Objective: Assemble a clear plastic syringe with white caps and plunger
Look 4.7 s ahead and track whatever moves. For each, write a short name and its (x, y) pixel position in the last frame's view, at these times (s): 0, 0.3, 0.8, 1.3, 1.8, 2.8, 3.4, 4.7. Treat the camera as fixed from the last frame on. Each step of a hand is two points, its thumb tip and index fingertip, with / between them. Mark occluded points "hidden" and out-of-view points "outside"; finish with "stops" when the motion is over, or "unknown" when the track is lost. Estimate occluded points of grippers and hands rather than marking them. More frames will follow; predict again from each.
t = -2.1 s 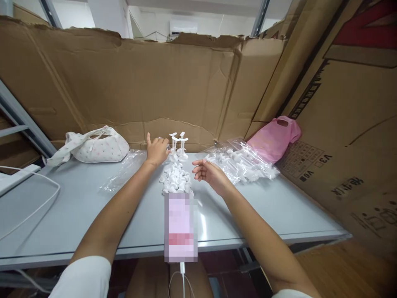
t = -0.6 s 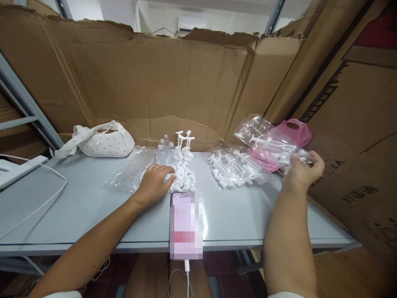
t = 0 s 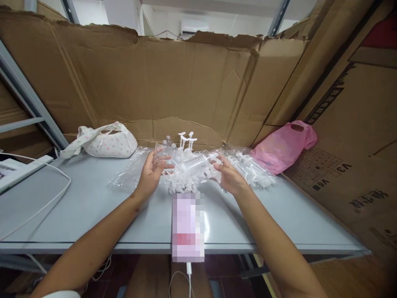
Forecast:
clear plastic bag: (191, 166) (189, 166) (191, 164) (193, 167) (193, 169) (212, 142) (202, 159) (201, 150)
clear syringe with white plunger: (197, 164) (198, 168) (202, 164) (200, 167) (195, 169) (141, 168) (140, 171) (140, 171)
left hand: (167, 160)/(163, 149) (157, 155)/(168, 150) (160, 161)/(160, 154) (176, 179)/(179, 168) (181, 184)/(182, 179) (142, 173)/(136, 175) (173, 166)/(171, 162) (170, 166)/(167, 169)
right hand: (215, 163)/(214, 156) (214, 164)/(210, 156) (220, 159)/(219, 154) (219, 163)/(219, 155) (214, 164)/(212, 156) (240, 150)/(240, 147) (224, 158)/(224, 152) (205, 173)/(200, 156)

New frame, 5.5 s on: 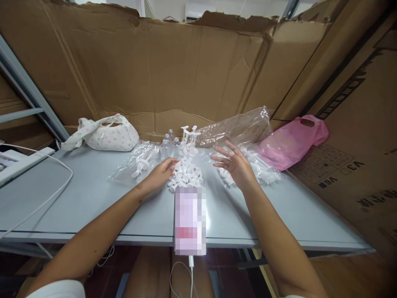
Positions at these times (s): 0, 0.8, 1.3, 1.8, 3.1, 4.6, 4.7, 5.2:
clear plastic bag: (233, 132) (187, 201) (201, 216) (197, 222) (189, 190) (206, 138) (205, 136) (195, 137)
left hand: (175, 167)/(180, 163) (170, 156)/(177, 157) (179, 164)/(174, 165) (180, 167)/(177, 169) (180, 167)/(177, 168) (186, 179)/(191, 172) (185, 174)/(188, 171) (182, 169)/(184, 162)
right hand: (227, 154)/(225, 143) (207, 177)/(193, 180) (206, 165)/(201, 169) (204, 167)/(203, 171) (213, 157)/(210, 158) (215, 157)/(211, 158) (217, 158)/(208, 155) (197, 171)/(196, 161)

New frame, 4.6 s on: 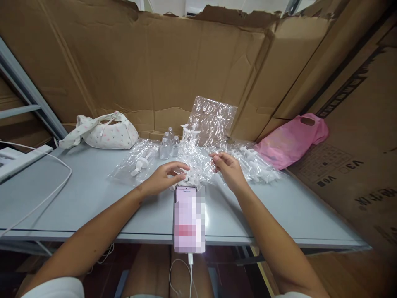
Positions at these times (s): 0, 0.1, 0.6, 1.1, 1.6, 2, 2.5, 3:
clear plastic bag: (206, 137) (205, 134) (195, 135) (195, 129) (191, 131) (196, 131) (199, 123) (195, 124)
left hand: (185, 177)/(190, 171) (185, 173)/(188, 169) (182, 167)/(184, 160) (181, 165)/(169, 145) (185, 169)/(174, 149) (189, 171)/(176, 150) (185, 166)/(174, 147) (180, 160)/(176, 145)
right hand: (215, 156)/(210, 156) (216, 157)/(208, 154) (197, 169)/(196, 159) (197, 167)/(198, 168) (193, 172)/(196, 169) (190, 173)/(197, 174) (195, 168)/(197, 170) (202, 162)/(196, 165)

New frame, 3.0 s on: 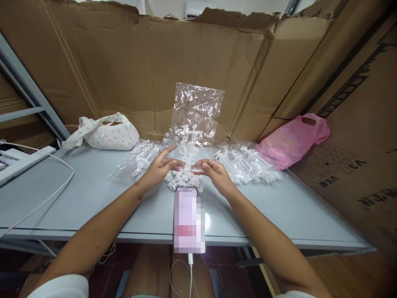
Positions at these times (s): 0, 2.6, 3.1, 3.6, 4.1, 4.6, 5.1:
clear plastic bag: (195, 124) (138, 153) (137, 160) (139, 163) stops
clear syringe with white plunger: (142, 163) (121, 153) (131, 154) (134, 156) (135, 155) (173, 169) (186, 170)
small white cap: hidden (138, 128) (143, 137) (147, 145) (147, 135) (159, 147) (172, 160)
left hand: (180, 160)/(177, 146) (126, 145)/(124, 151) (137, 156)/(133, 158) (140, 160)/(136, 161) (143, 151)/(140, 154) (174, 154)/(178, 161) (182, 161)/(189, 170)
right hand: (202, 162)/(196, 165) (197, 173)/(192, 166) (197, 173)/(192, 169) (197, 173)/(192, 169) (197, 173)/(192, 169) (199, 172)/(197, 154) (197, 176)/(194, 162)

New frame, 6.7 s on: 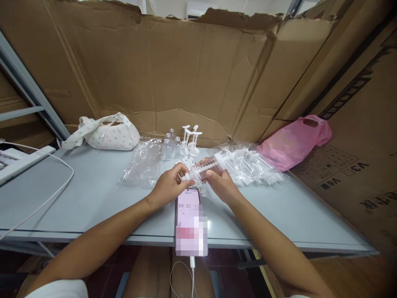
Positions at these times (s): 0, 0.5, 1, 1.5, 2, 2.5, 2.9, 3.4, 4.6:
clear syringe with white plunger: (213, 163) (212, 162) (211, 162) (215, 163) (215, 164) (220, 161) (217, 160) (202, 166) (194, 153)
left hand: (195, 182)/(188, 176) (190, 169)/(190, 176) (193, 178)/(187, 182) (188, 167)/(189, 171) (184, 164)/(182, 185) (182, 175)/(184, 168) (187, 177)/(189, 165) (190, 179)/(189, 165) (174, 155)/(166, 146)
right hand: (206, 171)/(203, 172) (205, 169)/(202, 173) (204, 168)/(201, 172) (206, 170)/(202, 168) (207, 172)/(202, 164) (213, 168)/(209, 158) (209, 169)/(206, 161) (214, 163)/(207, 156) (226, 155)/(217, 154)

